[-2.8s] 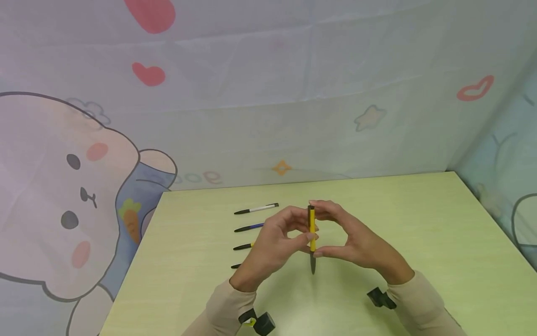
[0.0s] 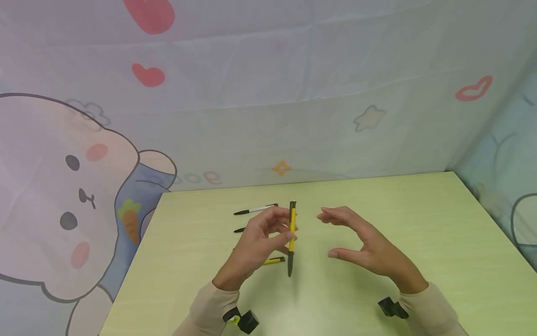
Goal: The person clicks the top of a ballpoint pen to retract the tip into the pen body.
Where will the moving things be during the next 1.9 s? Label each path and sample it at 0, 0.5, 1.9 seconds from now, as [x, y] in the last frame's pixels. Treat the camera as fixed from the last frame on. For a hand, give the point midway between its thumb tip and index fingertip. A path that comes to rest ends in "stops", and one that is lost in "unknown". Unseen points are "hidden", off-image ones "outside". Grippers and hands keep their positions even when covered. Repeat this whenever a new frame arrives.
yellow ballpoint pen with black grip: [292, 239] [286, 245] [270, 268]
left hand: [292, 222] [288, 229] [278, 256]
right hand: [321, 228] [324, 230] [331, 237]

